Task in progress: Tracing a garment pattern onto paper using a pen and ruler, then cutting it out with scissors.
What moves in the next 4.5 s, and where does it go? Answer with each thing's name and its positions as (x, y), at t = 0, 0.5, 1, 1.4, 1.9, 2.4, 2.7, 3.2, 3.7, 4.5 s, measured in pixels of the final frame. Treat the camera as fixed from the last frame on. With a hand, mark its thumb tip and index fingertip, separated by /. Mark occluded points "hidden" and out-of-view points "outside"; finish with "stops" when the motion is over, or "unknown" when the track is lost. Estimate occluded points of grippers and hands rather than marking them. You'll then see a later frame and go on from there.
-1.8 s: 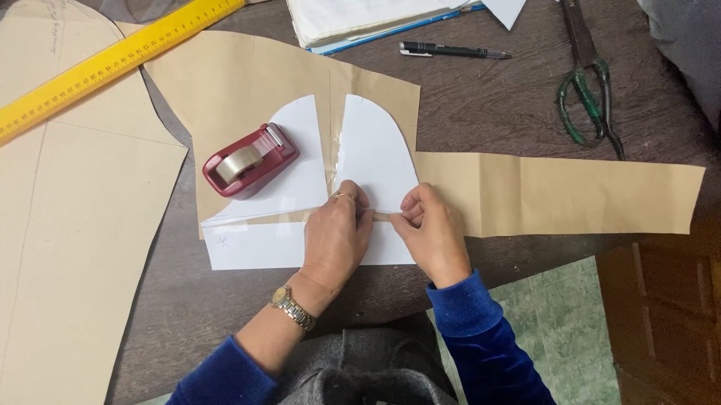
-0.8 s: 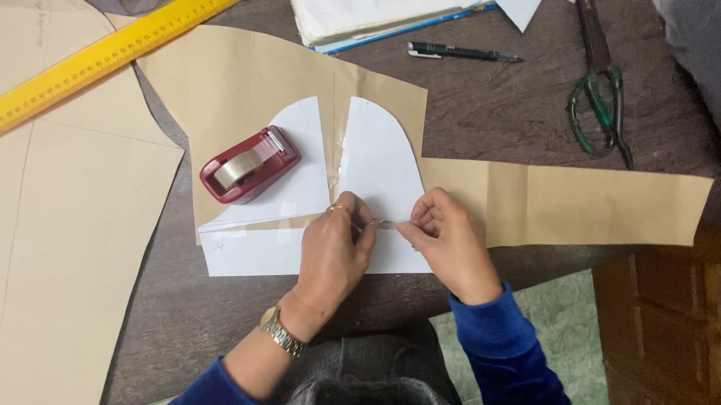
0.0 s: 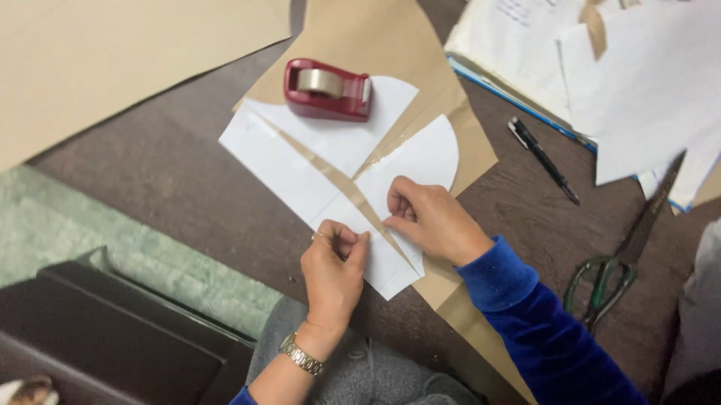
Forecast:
strip of clear tape: (376, 228) (380, 227) (380, 224) (385, 216) (382, 219) hidden hidden hidden hidden hidden
left hand: (363, 236)/(352, 246) (368, 235)/(363, 238) (368, 232)/(362, 235) (375, 239)/(381, 218) (364, 260)/(378, 222) (361, 263)/(373, 227) (357, 264)/(368, 224) (404, 219)/(404, 165) (408, 218)/(408, 163) (261, 168)/(268, 136)
right hand: (391, 222)/(395, 212) (394, 217)/(399, 208) (391, 214)/(395, 206) (391, 213)/(403, 204) (389, 216)/(405, 206) (383, 261)/(377, 224) (396, 253)/(391, 210) (401, 200)/(412, 151) (472, 180)/(470, 141) (582, 247)/(574, 234)

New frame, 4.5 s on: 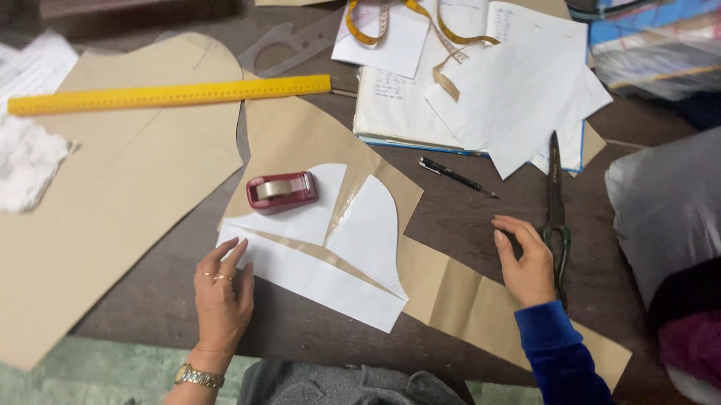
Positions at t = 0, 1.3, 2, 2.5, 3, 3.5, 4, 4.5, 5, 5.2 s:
red tape dispenser: (282, 191) (282, 191) (283, 196) (220, 161) (152, 148) (163, 151) stops
black pen: (457, 178) (457, 178) (446, 182) (453, 193) (363, 211) (359, 214) (348, 212) (336, 206) stops
left hand: (246, 266)/(243, 242) (206, 216)/(207, 190) (273, 218)/(278, 173) (214, 183)/(198, 142) (149, 147)/(132, 121) (321, 186)/(320, 180) (323, 178)/(319, 170) (318, 144)/(320, 144) (320, 149)/(326, 143) (317, 174)/(324, 146)
right hand: (500, 232)/(493, 224) (542, 251)/(568, 229) (455, 188)/(459, 187) (429, 186)/(432, 178) (355, 194)/(360, 191) (358, 194)/(361, 189) (345, 188)/(352, 183) (332, 186)/(334, 179) stops

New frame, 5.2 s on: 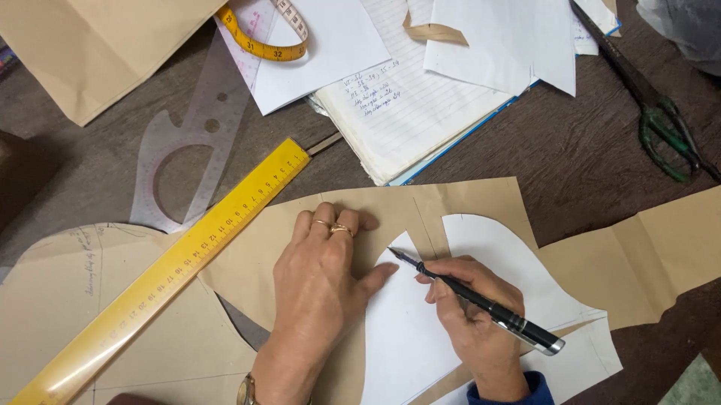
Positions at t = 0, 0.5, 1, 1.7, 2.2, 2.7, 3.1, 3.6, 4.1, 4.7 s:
black pen: (475, 300) (477, 298) (484, 292) (485, 295) (486, 293) (504, 290) (502, 289) (510, 290) (517, 291) (474, 306)
left hand: (390, 272)/(367, 229) (389, 267)/(367, 230) (390, 268)/(368, 230) (389, 268)/(369, 230) (391, 267)/(369, 230) (391, 267)/(369, 230) (390, 267)/(370, 229) (390, 267)/(370, 228) (390, 266)/(370, 228) (343, 228)/(355, 220)
right hand: (441, 281)/(430, 269) (442, 277)/(432, 266) (449, 269)/(440, 257) (446, 272)/(438, 260) (450, 268)/(443, 258) (469, 261)/(462, 248) (468, 260)/(462, 248) (479, 259)/(473, 246) (487, 262)/(482, 248) (435, 287)/(422, 281)

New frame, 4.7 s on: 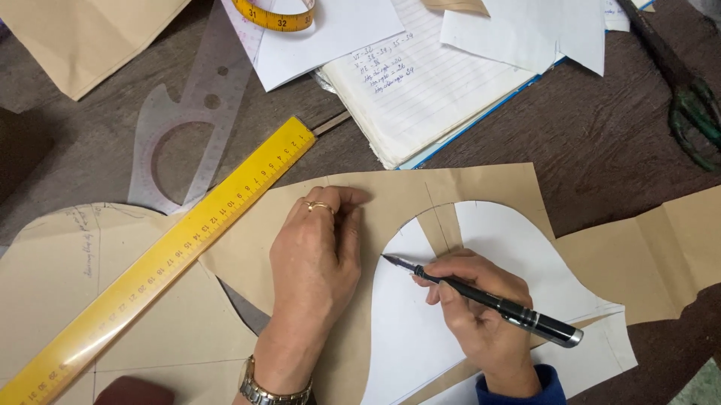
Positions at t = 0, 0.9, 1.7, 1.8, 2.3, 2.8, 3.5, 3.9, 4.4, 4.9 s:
black pen: (482, 298) (480, 299) (485, 293) (482, 295) (480, 298) (477, 301) (480, 298) (481, 293) (484, 290) (495, 283)
right hand: (444, 279)/(431, 272) (437, 282)/(427, 277) (445, 274)/(434, 267) (442, 282)/(432, 273) (440, 282)/(428, 276) (436, 287)/(425, 282) (440, 283)/(427, 275) (441, 278)/(430, 271) (444, 273)/(433, 268) (458, 263)/(446, 251)

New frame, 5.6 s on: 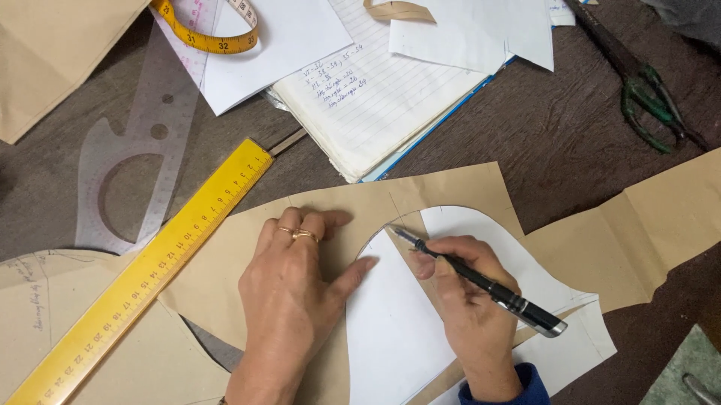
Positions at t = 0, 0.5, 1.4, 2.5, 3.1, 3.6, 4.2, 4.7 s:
black pen: (478, 280) (484, 278) (489, 278) (504, 280) (515, 261) (518, 257) (578, 53) (432, 132)
left hand: (370, 263)/(343, 223) (370, 266)/(345, 220) (370, 266)/(345, 218) (370, 265)/(346, 218) (316, 219)/(323, 219) (325, 220)/(324, 221) (483, 322)/(442, 317) (473, 272)/(436, 243)
right hand: (443, 257)/(434, 247) (451, 259)/(441, 242) (454, 258)/(447, 242) (471, 257)/(465, 243) (499, 241)/(485, 220) (507, 245)/(481, 223) (530, 93)/(519, 90) (423, 182)/(405, 185)

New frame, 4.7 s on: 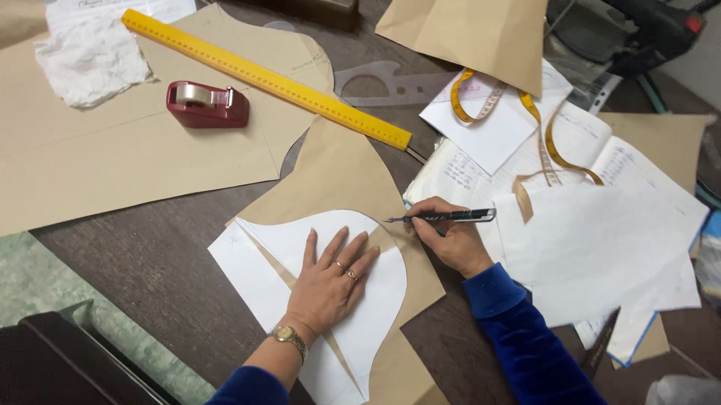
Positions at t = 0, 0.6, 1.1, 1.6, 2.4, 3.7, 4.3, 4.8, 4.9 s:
black pen: (440, 217) (409, 192) (426, 218) (421, 208) (419, 263) (354, 257) (362, 262) (354, 262) (349, 258)
left hand: (367, 277)/(379, 249) (374, 285)/(379, 247) (372, 286)/(381, 249) (375, 283)/(384, 247) (371, 284)/(374, 244) (318, 258)/(337, 230) stops
right hand: (411, 219)/(407, 212) (386, 203)/(379, 205) (398, 218)/(390, 215) (393, 210)/(386, 208) (402, 244)/(402, 232) (348, 236)/(349, 227) (356, 241)/(360, 232) (350, 240)/(353, 231) (347, 238)/(348, 228)

